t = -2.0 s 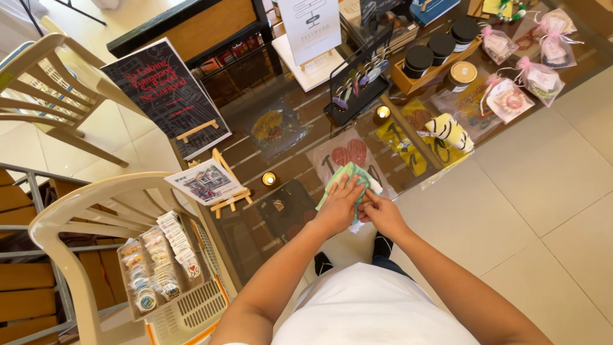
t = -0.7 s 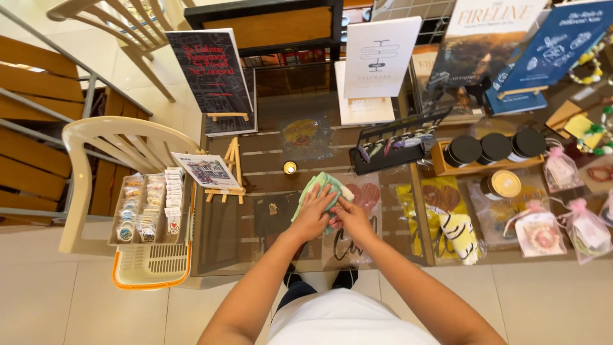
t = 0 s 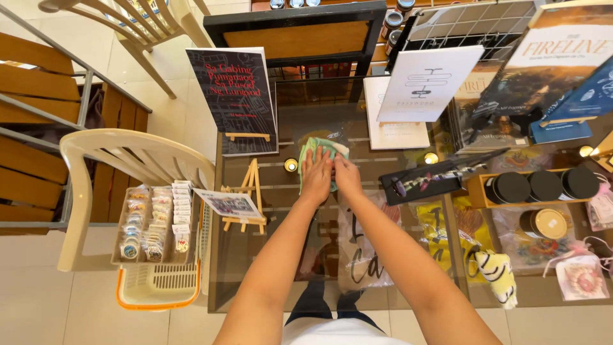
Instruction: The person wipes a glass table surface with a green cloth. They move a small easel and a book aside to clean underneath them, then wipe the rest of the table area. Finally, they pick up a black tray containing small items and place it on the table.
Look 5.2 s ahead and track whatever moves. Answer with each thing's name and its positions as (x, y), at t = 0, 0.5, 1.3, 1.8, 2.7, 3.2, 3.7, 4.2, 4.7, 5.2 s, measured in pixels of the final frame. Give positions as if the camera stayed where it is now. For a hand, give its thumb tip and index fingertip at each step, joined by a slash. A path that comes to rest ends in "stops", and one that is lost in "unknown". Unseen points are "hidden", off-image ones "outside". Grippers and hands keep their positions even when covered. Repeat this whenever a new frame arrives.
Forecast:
green patterned cloth: (323, 156) (331, 107) (344, 101) (343, 146) (395, 237) (444, 228) (441, 266) (415, 282) (361, 256) (337, 220)
left hand: (329, 160)/(328, 150) (341, 105)/(338, 101) (355, 108)/(360, 108) (352, 155)/(359, 150) (407, 260)/(412, 243) (458, 249)/(461, 233) (454, 292)/(458, 273) (422, 305)/(431, 288) (367, 278)/(377, 260) (344, 235)/(352, 219)
right hand: (334, 157)/(333, 154) (344, 105)/(347, 105) (357, 109)/(361, 110) (353, 157)/(358, 152) (408, 262)/(411, 246) (459, 248)/(461, 236) (458, 290)/(458, 274) (430, 307)/(433, 289) (373, 274)/(377, 258) (347, 234)/(354, 223)

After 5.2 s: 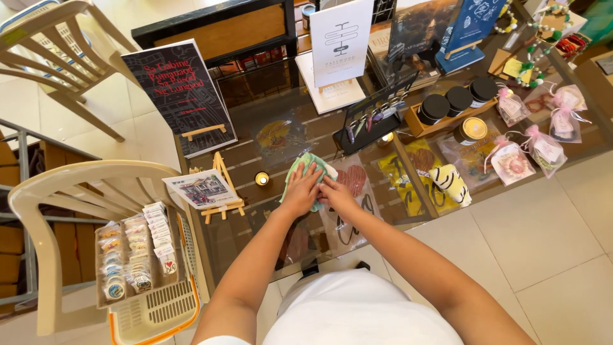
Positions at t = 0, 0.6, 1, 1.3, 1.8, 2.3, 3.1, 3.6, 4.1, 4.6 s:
green patterned cloth: (308, 175) (347, 184) (374, 187) (371, 186) (339, 197) (298, 169) (290, 136) (279, 108) (271, 76) (276, 70)
left hand: (318, 186)/(321, 172) (359, 200)/(362, 187) (383, 187)/(391, 179) (389, 208)/(392, 192) (356, 215)/(362, 201) (313, 182)/(319, 172) (305, 146)/(309, 138) (292, 113)/(292, 102) (282, 83)/(283, 71) (288, 78)/(297, 68)
right hand: (320, 183)/(325, 176) (364, 199)/(364, 192) (398, 200)/(396, 191) (396, 201)/(397, 190) (363, 207)/(363, 196) (319, 177)/(324, 167) (308, 143)/(314, 133) (299, 112)/(303, 106) (287, 89)/(293, 81) (284, 84)/(291, 76)

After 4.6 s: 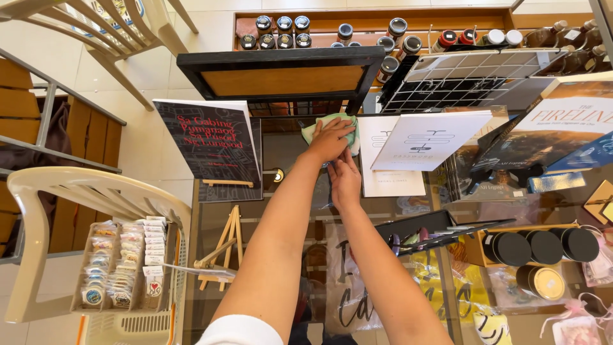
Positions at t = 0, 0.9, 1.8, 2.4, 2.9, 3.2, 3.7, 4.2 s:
green patterned cloth: (332, 132) (336, 186) (393, 317) (456, 311) (445, 343) (456, 308) outside outside
black tray rack with hanging trinkets: (426, 236) (426, 236) (426, 236) (426, 236) (426, 236) (426, 236) (426, 236) (435, 251)
left hand: (343, 140)/(355, 128) (345, 195)/(360, 182) (405, 340)/(413, 313) (462, 325)/(469, 299) outside/(465, 338) (462, 324)/(473, 303) (427, 322)/(426, 315) (391, 290)/(392, 284)
right hand: (338, 159)/(349, 146) (340, 218)/(351, 199) outside/(418, 329) outside/(480, 326) outside outside (469, 316)/(465, 298) (497, 279)/(498, 265)

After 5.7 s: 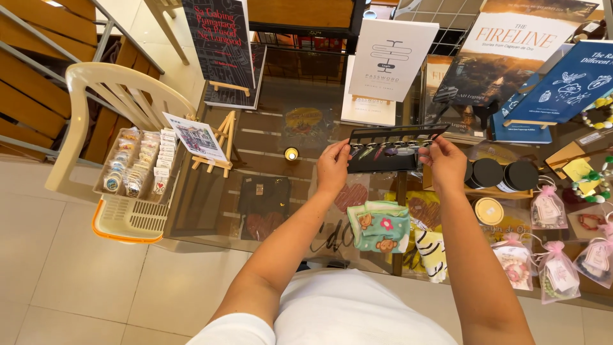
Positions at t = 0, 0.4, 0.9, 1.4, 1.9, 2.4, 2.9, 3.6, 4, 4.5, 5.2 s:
green patterned cloth: (379, 227) (379, 227) (379, 227) (379, 227) (379, 227) (379, 227) (379, 227) (379, 227) (382, 227) (384, 213) (353, 163)
black tray rack with hanging trinkets: (389, 149) (387, 151) (380, 154) (340, 168) (292, 190) (248, 201) (233, 197) stops
left hand: (347, 147)/(348, 140) (346, 147)/(349, 143) (339, 147)/(343, 144) (296, 163)/(301, 161) (244, 185)/(249, 181) (199, 196)/(205, 191) (184, 192)/(191, 187) (166, 195)/(164, 190) (341, 246)/(346, 244) (391, 231)/(399, 220) (356, 185)/(361, 161)
right hand: (436, 145)/(435, 136) (435, 146)/(434, 139) (427, 151)/(428, 144) (384, 171)/(387, 158) (334, 196)/(337, 180) (289, 208)/(292, 191) (273, 206)/(277, 187) (296, 204)/(299, 186) (387, 220)/(391, 208) (398, 228)/(403, 212) (369, 171)/(370, 160)

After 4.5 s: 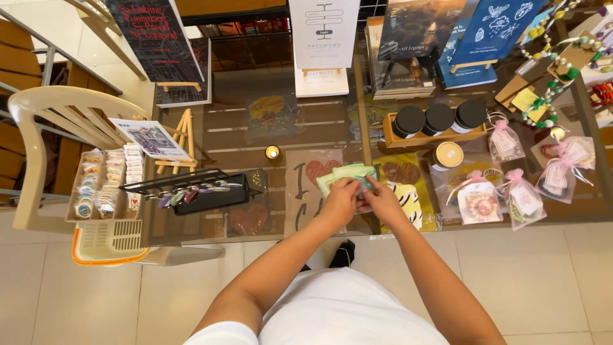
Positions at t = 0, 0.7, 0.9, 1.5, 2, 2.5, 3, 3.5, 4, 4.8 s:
green patterned cloth: (348, 180) (311, 140) (310, 128) (340, 117) (350, 159) (347, 213) (300, 159) (318, 121) (338, 137) (365, 183)
left hand: (355, 195)/(361, 183) (318, 160)/(318, 136) (317, 150)/(316, 125) (340, 128)/(348, 115) (349, 171)/(359, 160) (347, 224)/(358, 214) (305, 174)/(307, 157) (327, 140)/(326, 120) (338, 149)/(346, 140) (365, 188)/(372, 180)
right hand: (364, 192)/(367, 177) (327, 144)/(327, 134) (323, 131)/(325, 123) (356, 126)/(359, 118) (366, 175)/(369, 163) (364, 232)/(366, 213) (313, 167)/(313, 155) (332, 125)/(336, 119) (346, 150)/(349, 141) (376, 193)/(376, 179)

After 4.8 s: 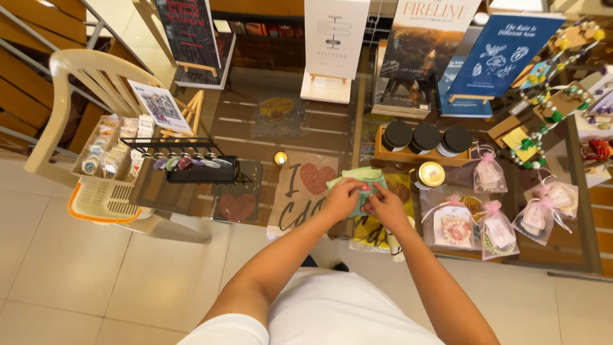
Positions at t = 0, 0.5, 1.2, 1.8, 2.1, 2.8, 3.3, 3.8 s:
white book display with small easel: (332, 48) (332, 48) (339, 52) (339, 79) (343, 96) (335, 112) stops
left hand: (357, 192)/(365, 186) (305, 119)/(310, 117) (303, 90)/(301, 85) (306, 114)/(303, 107) (308, 133)/(304, 123) (311, 160)/(312, 152) (349, 177)/(350, 176) (311, 149)/(313, 149)
right hand: (367, 198)/(370, 186) (351, 136)/(351, 128) (352, 95)/(361, 93) (352, 120)/(362, 117) (353, 136)/(361, 132) (364, 161)/(368, 152) (367, 185)/(371, 176) (361, 171)/(368, 162)

